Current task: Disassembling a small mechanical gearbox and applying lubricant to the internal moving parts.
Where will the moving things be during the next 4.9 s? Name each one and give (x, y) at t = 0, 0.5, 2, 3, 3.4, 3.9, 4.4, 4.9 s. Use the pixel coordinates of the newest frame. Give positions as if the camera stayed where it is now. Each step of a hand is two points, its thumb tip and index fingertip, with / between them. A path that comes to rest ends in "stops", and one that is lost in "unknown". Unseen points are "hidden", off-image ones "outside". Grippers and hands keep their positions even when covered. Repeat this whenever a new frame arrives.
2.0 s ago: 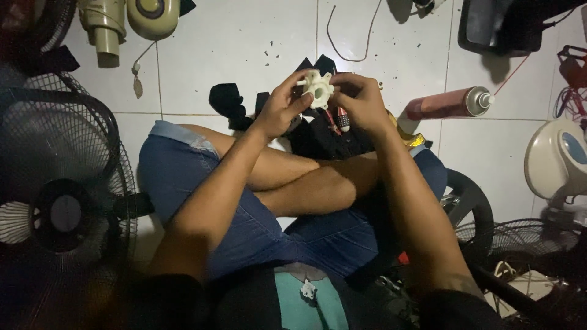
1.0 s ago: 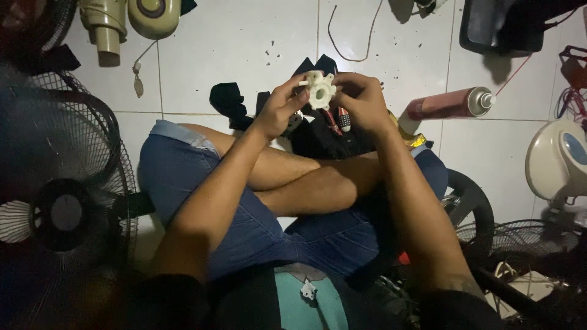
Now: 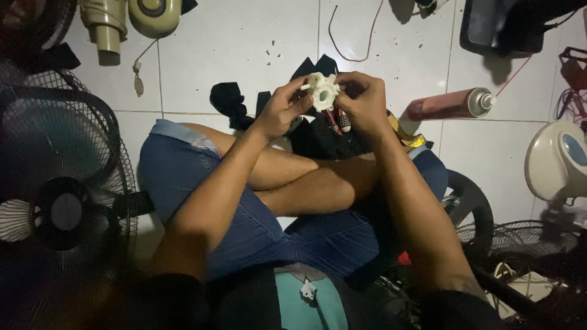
white plastic gearbox with black capacitor: (322, 92) (316, 88) (319, 90) (308, 86) (315, 88) (284, 82) (279, 88) (278, 83)
red flag-patterned screwdriver: (342, 115) (342, 115) (342, 115) (342, 115) (342, 115) (342, 115) (343, 103) (344, 89)
left hand: (313, 98)/(324, 81) (302, 92)/(315, 77) (305, 95)/(318, 78) (309, 88)/(304, 74) (304, 86)/(303, 70) (275, 79)/(286, 68) (275, 76)/(279, 68) (267, 69)/(269, 64)
right hand: (335, 98)/(332, 84) (330, 96)/(327, 82) (332, 94)/(331, 81) (322, 99)/(313, 76) (325, 100)/(324, 85) (338, 97)/(341, 88) (342, 112)/(349, 115) (350, 104)/(357, 91)

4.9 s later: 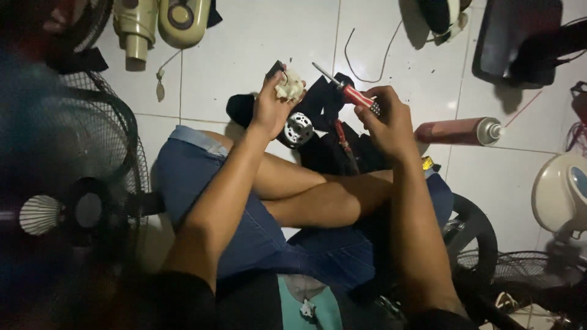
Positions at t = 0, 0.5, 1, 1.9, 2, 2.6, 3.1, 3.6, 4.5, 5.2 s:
white plastic gearbox with black capacitor: (289, 86) (252, 73) (265, 79) (271, 78) (272, 79) (274, 79) (274, 80) (276, 82) (275, 84) (277, 87)
red flag-patterned screwdriver: (351, 93) (346, 91) (318, 103) (313, 102) (312, 103) (312, 103) (308, 105) (309, 103) (307, 109) (310, 109)
left hand: (279, 73)/(281, 68) (241, 69)/(243, 55) (261, 77)/(262, 59) (252, 66)/(265, 59) (255, 66)/(269, 63) (259, 68)/(267, 63) (261, 69)/(266, 61) (264, 71)/(264, 63) (266, 74)/(264, 66) (269, 76)/(263, 68)
right hand: (356, 108)/(364, 97) (355, 108)/(362, 88) (330, 117)/(333, 99) (321, 116)/(324, 98) (320, 118)/(322, 100) (316, 109)/(326, 105) (315, 116)/(319, 101) (317, 115)/(311, 105) (315, 122)/(310, 99) (314, 119)/(316, 100)

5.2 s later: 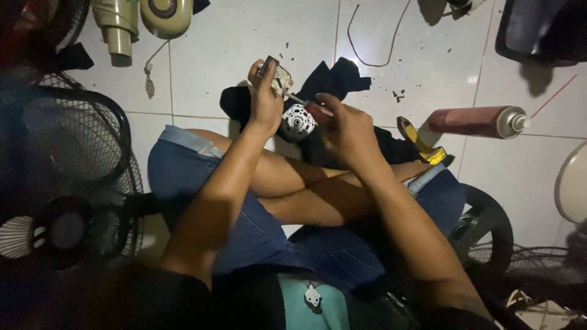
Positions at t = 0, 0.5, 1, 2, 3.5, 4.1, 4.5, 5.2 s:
red flag-patterned screwdriver: (314, 108) (312, 109) (314, 109) (319, 95) (322, 93) (323, 95) (325, 97) (327, 92)
right hand: (318, 119)/(320, 98) (316, 113)/(330, 91) (326, 124)/(323, 106) (331, 107)/(333, 94) (332, 105)/(332, 91) (338, 103)/(337, 89) (337, 104)/(337, 88) (331, 106)/(339, 80)

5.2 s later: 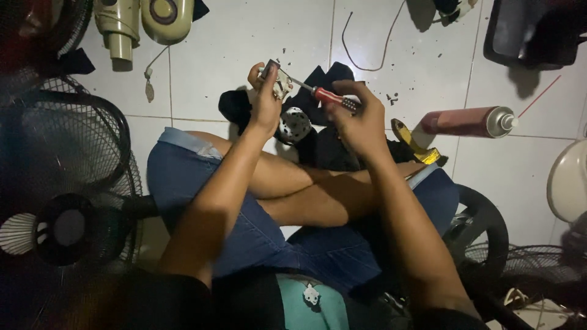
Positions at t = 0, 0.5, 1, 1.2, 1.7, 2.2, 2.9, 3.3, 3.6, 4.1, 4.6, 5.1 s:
red flag-patterned screwdriver: (323, 94) (320, 105) (312, 109) (312, 108) (311, 108) (313, 107) (312, 109) (309, 109) (308, 104) (310, 109) (311, 107) (307, 113)
left hand: (270, 66)/(263, 63) (269, 68)/(263, 66) (259, 65)/(264, 60) (261, 68)/(266, 62) (262, 69)/(265, 64) (260, 69)/(264, 63) (267, 69)/(266, 61) (260, 67)/(263, 63) (255, 66)/(258, 64) (258, 66)/(262, 66) stops
right hand: (327, 107)/(335, 83) (323, 113)/(323, 100) (315, 119)/(317, 104) (315, 117)/(318, 102) (315, 117)/(317, 105) (316, 116)/(318, 103) (323, 116)/(319, 110) (311, 120)/(312, 99) (312, 120)/(312, 96) (326, 105)/(323, 87) (320, 114)/(321, 92) (312, 119)/(320, 86)

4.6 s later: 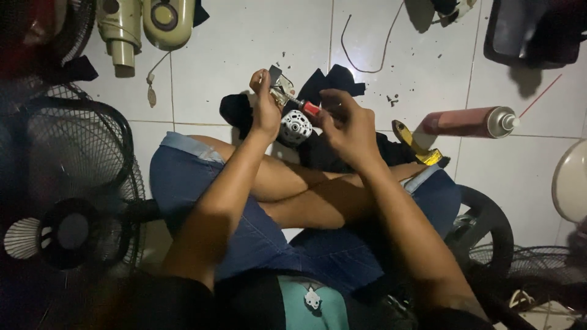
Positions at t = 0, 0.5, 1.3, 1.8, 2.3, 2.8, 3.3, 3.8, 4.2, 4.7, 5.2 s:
white plastic gearbox with black capacitor: (281, 86) (280, 85) (284, 86) (282, 87) (302, 93) (308, 92) (311, 94) (309, 97) (310, 104) (309, 105) (301, 94)
red flag-patterned screwdriver: (311, 109) (307, 115) (317, 114) (324, 113) (327, 87) (340, 86) (333, 86) (331, 89) (360, 78) (353, 77) (358, 75)
left hand: (262, 72)/(264, 71) (261, 68)/(263, 65) (272, 71)/(272, 66) (262, 69)/(268, 66) (286, 75)/(289, 70) (299, 98)/(297, 74) (298, 99)/(305, 91) (296, 91)/(302, 96) (302, 94)/(317, 83) (304, 91)/(314, 87) (310, 91)/(303, 68)
right hand: (320, 116)/(321, 94) (312, 121)/(321, 89) (322, 127)/(328, 116) (333, 130)/(331, 117) (301, 112)/(323, 101) (318, 106)/(332, 93) (302, 108)/(327, 93) (304, 113)/(322, 92) (328, 93)/(341, 85) (329, 98)/(340, 84) (350, 95)/(349, 84)

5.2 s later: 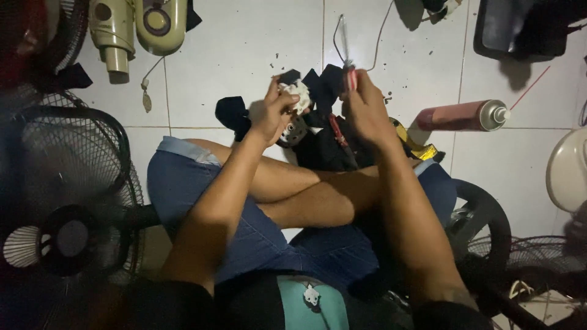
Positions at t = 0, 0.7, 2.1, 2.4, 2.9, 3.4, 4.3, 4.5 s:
white plastic gearbox with black capacitor: (295, 95) (276, 85) (283, 85) (284, 86) (274, 83) stops
red flag-patterned screwdriver: (350, 74) (326, 93) (330, 96) (330, 95) (323, 104) stops
left hand: (304, 92)/(296, 69) (283, 94)/(275, 69) (290, 99)/(279, 77) (289, 99)/(281, 76) (280, 90)/(267, 65) (282, 91)/(272, 69) stops
right hand: (343, 94)/(342, 84) (333, 103)/(333, 91) (336, 104)/(337, 86) (339, 94)/(342, 82) (332, 114)/(333, 99) (323, 113)/(328, 101) (333, 105)/(329, 92) (328, 115)/(323, 90)

